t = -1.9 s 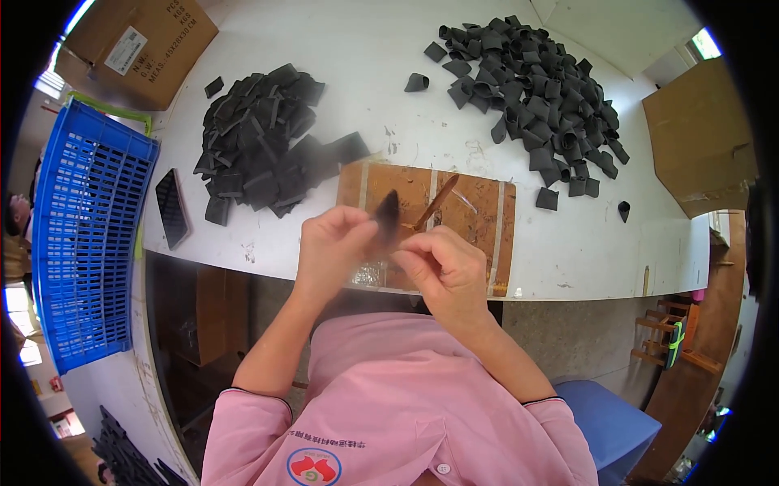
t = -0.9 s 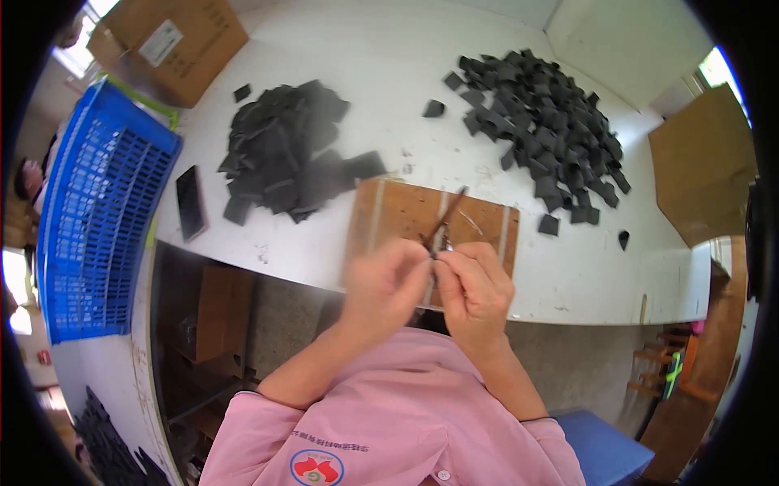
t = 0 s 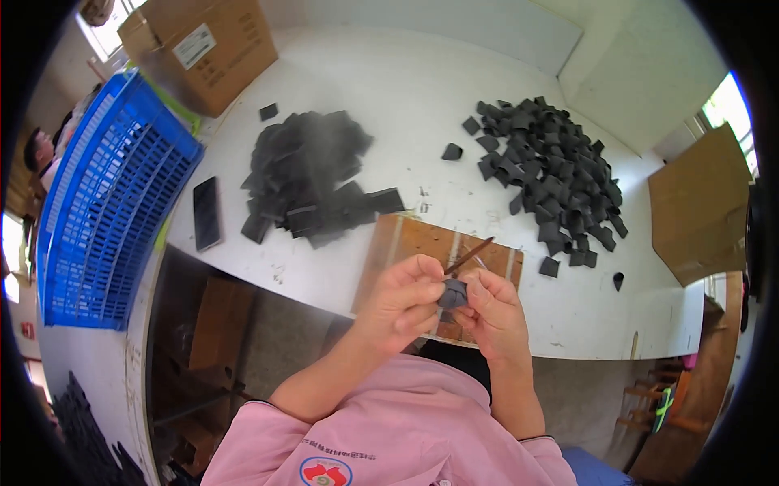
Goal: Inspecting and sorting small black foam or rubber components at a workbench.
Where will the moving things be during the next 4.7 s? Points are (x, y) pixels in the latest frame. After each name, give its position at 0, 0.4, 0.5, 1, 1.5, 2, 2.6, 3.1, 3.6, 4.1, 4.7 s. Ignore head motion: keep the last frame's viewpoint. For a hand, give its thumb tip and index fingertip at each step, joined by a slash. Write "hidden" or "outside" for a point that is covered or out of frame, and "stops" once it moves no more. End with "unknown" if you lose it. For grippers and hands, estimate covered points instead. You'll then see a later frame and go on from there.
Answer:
small black fabric sleeve: (453, 294) (462, 255) (465, 255) (469, 253) (459, 242) (590, 172) hidden hidden hidden hidden hidden
small black fabric sleeve: (386, 202) (386, 202) (386, 202) (386, 202) (386, 202) (386, 202) (395, 200) (430, 283) (434, 353) (435, 354) (465, 333)
left hand: (434, 283)/(440, 269) (441, 237)/(449, 224) (445, 231)/(447, 203) (462, 245)/(468, 234) (431, 233)/(437, 235) (413, 247)/(414, 241) (392, 202)/(379, 192) (426, 266)/(421, 266) (402, 277)/(400, 273) (419, 356)/(413, 351) (435, 334)/(442, 313)
right hand: (474, 276)/(468, 289) (476, 236)/(470, 257) (484, 237)/(477, 245) (457, 268)/(482, 239) (470, 258)/(484, 244) (579, 201)/(548, 195) (471, 287)/(454, 296) (445, 291)/(436, 291) (487, 301)/(465, 299) (461, 356)/(456, 357) (469, 336)/(472, 330)

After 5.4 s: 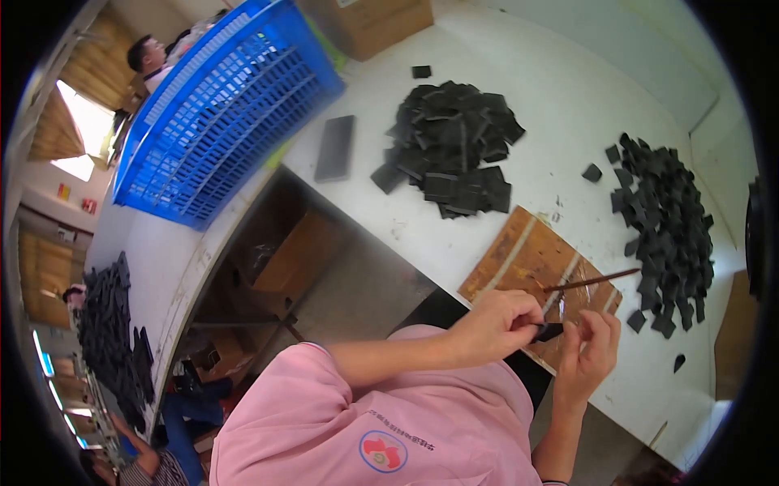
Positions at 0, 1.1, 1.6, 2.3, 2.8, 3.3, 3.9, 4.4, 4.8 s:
small black fabric sleeve: (548, 330) (630, 286) (642, 274) (643, 277) (633, 255) (624, 263) stops
left hand: (532, 331)/(533, 328) (582, 266)/(600, 255) (604, 262)/(613, 236) (608, 267)/(617, 247) (580, 227)/(587, 229) (579, 235)/(578, 250) (611, 274)/(618, 258) (614, 272)/(621, 258) (615, 281)/(624, 260)
right hand: (562, 329)/(568, 324) (625, 265)/(612, 289) (619, 272)/(622, 268) (593, 277)/(616, 262) (601, 271)/(625, 258) (597, 271)/(615, 259) (601, 272)/(613, 266) (609, 267)/(612, 266) (616, 273)/(620, 271)

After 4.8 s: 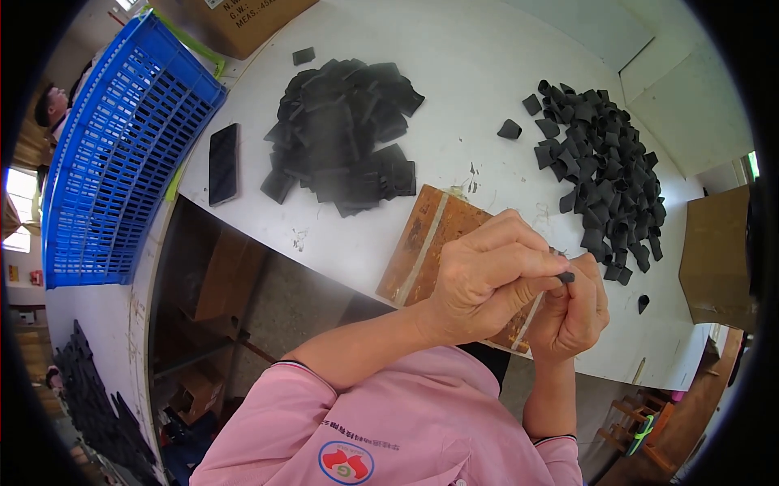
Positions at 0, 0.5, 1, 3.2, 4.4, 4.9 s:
small black fabric sleeve: (400, 179) (389, 152) (469, 256) (535, 262) (550, 263) (551, 262)
left hand: (553, 279)/(562, 256) (414, 173)/(401, 167) (451, 237)/(453, 239) (523, 252)/(530, 217) (528, 237)/(548, 241) (538, 250)/(562, 250)
right hand: (553, 265)/(558, 262) (584, 246)/(562, 240) (480, 307)/(490, 295) (545, 248)/(535, 252) (522, 269)/(539, 263) (523, 271)/(542, 269)

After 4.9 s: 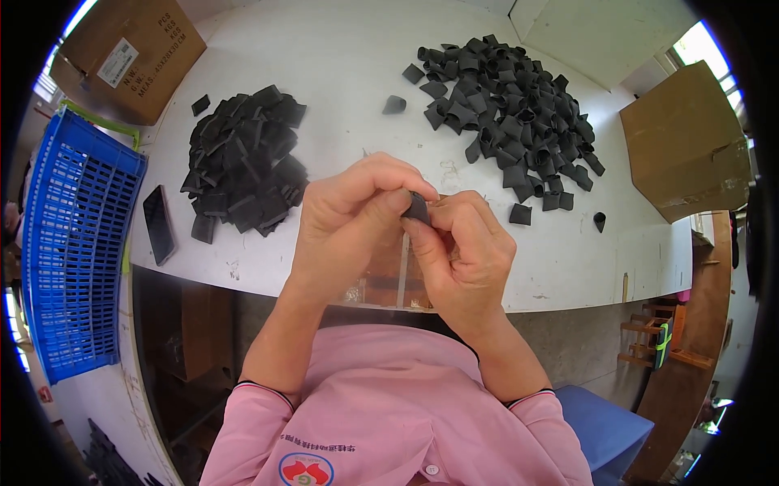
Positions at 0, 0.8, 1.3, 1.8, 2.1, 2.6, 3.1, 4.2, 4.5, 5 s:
small black fabric sleeve: (416, 208) (390, 199) (394, 205) (408, 214) (400, 215) (411, 204) (519, 122) hidden hidden hidden
bunch of flat black fabric pieces: hidden hidden hidden hidden hidden hidden hidden (357, 218) (336, 222) (336, 222)
small black fabric sleeve: hidden hidden hidden hidden hidden hidden hidden hidden (279, 172) (310, 179)
left hand: (406, 202)/(426, 193) (347, 192)/(368, 182) (373, 200)/(381, 191) (391, 213)/(396, 192) (386, 210)/(399, 190) (394, 209)/(399, 192) (342, 207)/(337, 186) (356, 242)/(348, 203) (276, 183)/(270, 162) (297, 195)/(301, 179)
right hand: (406, 228)/(423, 219) (418, 216)/(420, 197) (409, 226)/(413, 201) (428, 239)/(438, 198) (409, 229)/(424, 209) (405, 218)/(415, 204) (508, 149)/(491, 152) (456, 274)/(450, 273) (447, 283)/(445, 281) (439, 287)/(440, 283)

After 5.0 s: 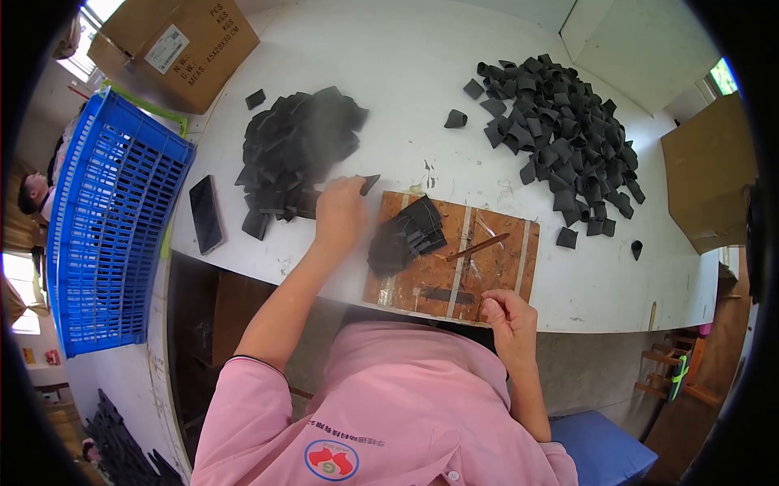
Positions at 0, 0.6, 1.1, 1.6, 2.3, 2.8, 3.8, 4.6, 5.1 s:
small black fabric sleeve: (368, 185) (407, 234) (451, 306) (451, 319) (474, 270) (457, 287) (469, 231) (456, 223) (474, 239)
left hand: (353, 199)/(358, 184) (387, 233)/(393, 221) (425, 296)/(438, 274) (433, 315)/(435, 314) (466, 278)/(463, 267) (439, 279)/(442, 270) (443, 218)/(456, 201) (425, 216)/(435, 210) (467, 235)/(478, 219)
right hand: (487, 301)/(488, 298) (449, 299)/(455, 284) (456, 298)/(452, 299) (455, 321)/(460, 311) (478, 270)/(480, 267) (474, 283)/(466, 287) (486, 209)/(480, 240) (469, 247)/(493, 226) (481, 256)/(495, 233)

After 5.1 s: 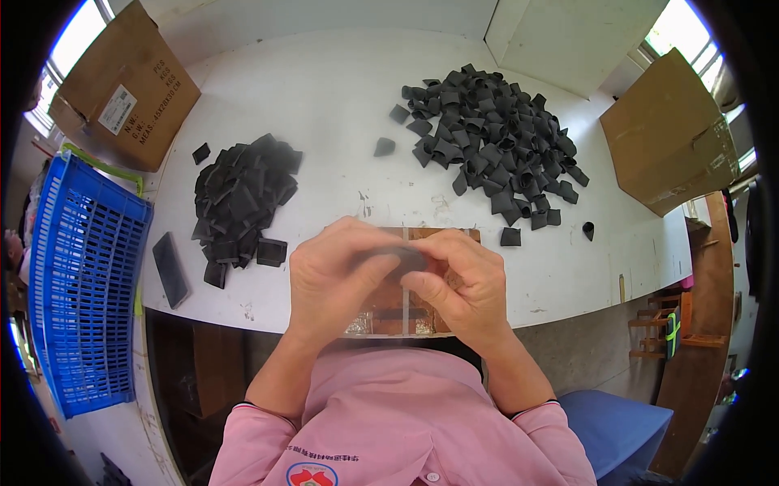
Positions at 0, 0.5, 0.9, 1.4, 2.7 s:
small black fabric sleeve: (271, 252) (271, 252) (271, 252) (287, 249) (361, 303)
left hand: (390, 257)/(395, 242) (398, 254)/(396, 241) (363, 248)/(361, 232) (283, 257)/(281, 251) (350, 294)/(349, 293)
right hand: (408, 274)/(415, 251) (404, 267)/(410, 257) (431, 243)/(432, 241) (383, 320)/(384, 308) (399, 315)/(403, 316)

